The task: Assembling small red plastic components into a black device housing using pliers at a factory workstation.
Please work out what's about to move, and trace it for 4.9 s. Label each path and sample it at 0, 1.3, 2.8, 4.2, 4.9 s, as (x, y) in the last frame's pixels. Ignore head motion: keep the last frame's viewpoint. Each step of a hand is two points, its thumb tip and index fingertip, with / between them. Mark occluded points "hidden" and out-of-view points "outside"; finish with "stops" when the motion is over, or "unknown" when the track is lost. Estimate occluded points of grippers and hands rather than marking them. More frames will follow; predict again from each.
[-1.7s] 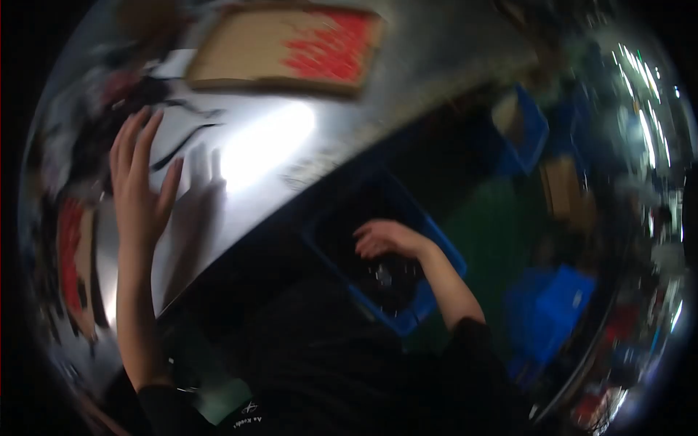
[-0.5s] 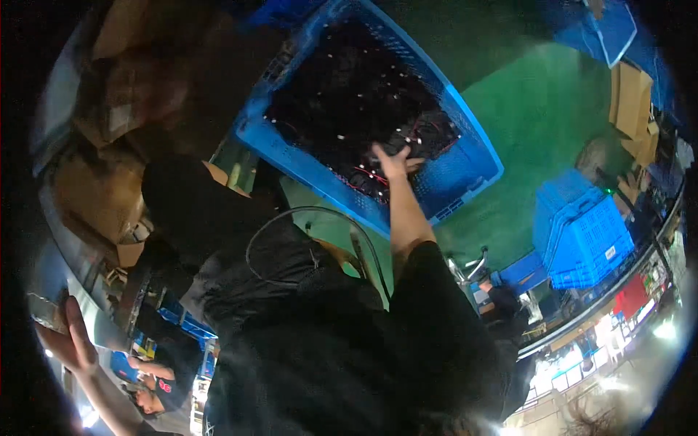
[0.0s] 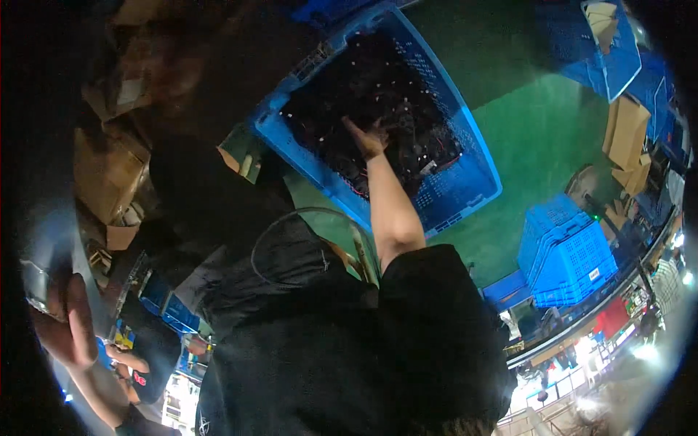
bunch of black plastic housings: (398, 142) (420, 164) hidden hidden hidden
right hand: (351, 122)/(390, 115) (423, 147)/(423, 139) unknown

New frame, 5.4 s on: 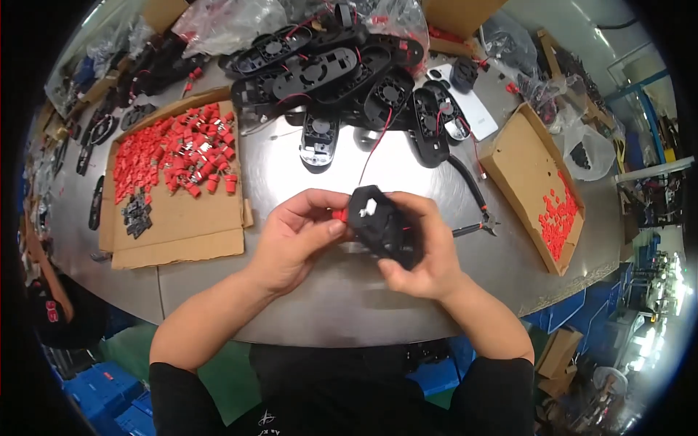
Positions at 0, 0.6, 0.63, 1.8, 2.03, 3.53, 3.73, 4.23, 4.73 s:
black oval housing with fan: (384, 227) (399, 222) (421, 209) (343, 290) (347, 285) (375, 257) (371, 262) (366, 269) (369, 269)
red plastic jack socket: (339, 215) (349, 214) (349, 214) hidden hidden hidden (356, 245) (351, 258) (354, 258)
left hand: (335, 224)/(344, 198) (333, 213)/(349, 203) (334, 214)/(349, 203) (335, 221)/(371, 296) (349, 234)/(378, 280) (328, 246)/(346, 223) (327, 243)/(346, 219) (325, 263)/(337, 241) (329, 257)/(337, 243)
right hand: (379, 264)/(390, 197) (385, 256)/(403, 189) (410, 250)/(410, 184) (408, 274)/(407, 213) (377, 262)/(374, 250) (364, 297)/(384, 231) (363, 295)/(383, 236) (360, 300)/(379, 241) (363, 303)/(378, 241)

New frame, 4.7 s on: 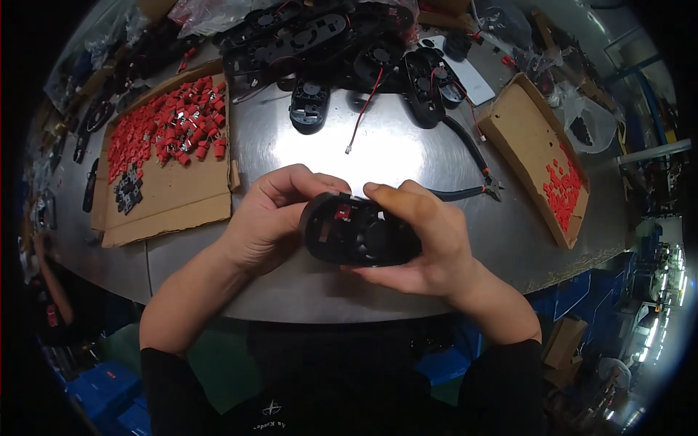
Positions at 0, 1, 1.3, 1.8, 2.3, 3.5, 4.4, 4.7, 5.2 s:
black oval housing with fan: (361, 230) (354, 206) (359, 204) (393, 213) (384, 212) (362, 207) (373, 206) (377, 211) (367, 236)
red plastic jack socket: (342, 211) (336, 188) (341, 186) (339, 200) (337, 205) (347, 189) hidden hidden hidden
left hand: (315, 209)/(323, 196) (315, 172)/(331, 167) (320, 168)/(336, 167) (340, 218)/(330, 194) (338, 222)/(331, 197) (328, 192)/(333, 182) (347, 191)/(349, 198) (358, 200)/(359, 197) (372, 256)/(373, 205)
right hand: (355, 268)/(368, 189) (348, 237)/(359, 175) (361, 227)/(370, 170) (428, 230)/(353, 201) (408, 241)/(354, 198) (353, 242)/(371, 191) (361, 209)/(364, 192) (373, 209)/(378, 194) (383, 229)/(382, 210)

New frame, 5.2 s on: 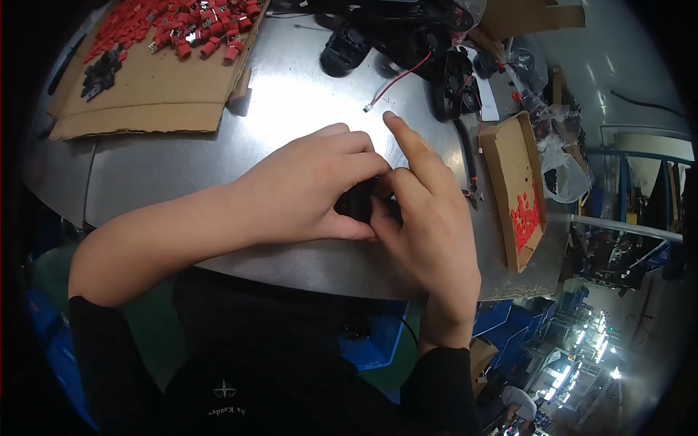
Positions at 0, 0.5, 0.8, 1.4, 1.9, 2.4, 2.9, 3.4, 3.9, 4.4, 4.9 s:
black oval housing with fan: (365, 202) (391, 209) (382, 209) (378, 212) (367, 212) (368, 210) (373, 210) (372, 210) (373, 212) (377, 212) (394, 205)
red plastic jack socket: hidden (374, 192) (370, 196) (369, 195) (359, 201) (361, 196) (365, 200) (364, 200) (364, 202) (367, 197) hidden
left hand: (362, 224)/(383, 171) (353, 232)/(380, 180) (346, 234)/(380, 182) (347, 201)/(374, 173) (335, 238)/(373, 186) (339, 232)/(367, 181) (348, 238)/(380, 183) (344, 235)/(369, 185) (342, 237)/(371, 187) (364, 233)/(375, 184) (371, 221)/(373, 181)
right hand: (384, 200)/(392, 179) (391, 235)/(404, 184) (381, 246)/(395, 181) (375, 250)/(390, 184) (380, 254)/(387, 187) (379, 247)/(384, 183) (374, 251)/(390, 189) (372, 248)/(387, 187) (379, 252)/(387, 188) (381, 241)/(387, 180) (384, 126)/(374, 68)

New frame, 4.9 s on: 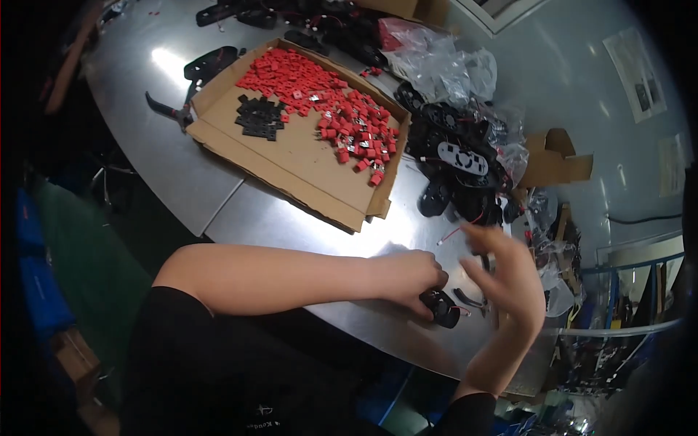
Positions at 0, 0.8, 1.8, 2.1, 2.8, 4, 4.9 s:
small flat red plastic clip: hidden hidden (445, 270) (446, 273) (434, 294) stops
black-handled pliers: (479, 300) (479, 300) (479, 300) (479, 300) (479, 300) (479, 300) (512, 302)
left hand: (423, 314)/(429, 290) (428, 319)/(447, 296) (420, 316)/(432, 289) (417, 317)/(434, 289) (419, 315)/(434, 289) stops
right hand: (459, 265)/(462, 232) (299, 142)/(304, 135) (446, 276)/(455, 271) (449, 280)/(457, 273) (439, 304)/(446, 298) (461, 315)/(488, 266) (552, 307)/(555, 279)

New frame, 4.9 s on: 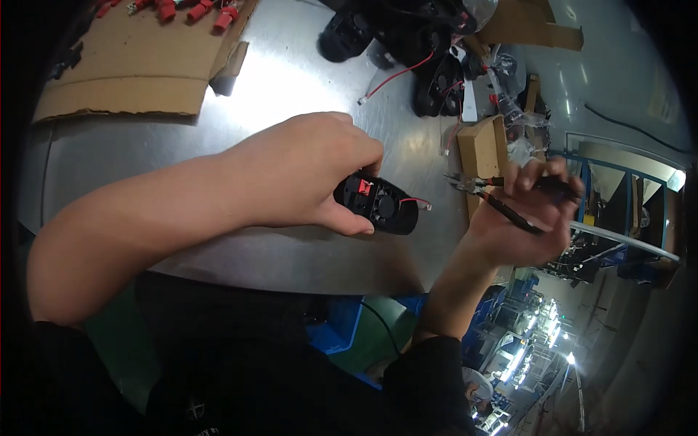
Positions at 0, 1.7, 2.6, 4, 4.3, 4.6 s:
black oval housing with fan: (376, 204) (377, 220) (378, 219) (388, 207) (386, 202) (385, 209)
red plastic jack socket: (364, 187) hidden (366, 203) hidden (373, 194) (371, 199)
small flat red plastic clip: (364, 186) hidden (366, 202) hidden (373, 194) (371, 199)
black-handled pliers: (499, 194) (398, 182) (455, 219) (425, 262) (417, 265) (448, 239)
left hand: (358, 223)/(356, 175) (344, 231)/(355, 191) (350, 236)/(355, 191) (373, 226)/(372, 181) (367, 226)/(362, 178) (365, 233)/(365, 186)
right hand: (567, 216)/(570, 169) (544, 187)/(501, 202) (534, 336)/(556, 241) (463, 314)/(475, 247) (435, 333)/(465, 258) (503, 327)/(519, 239)

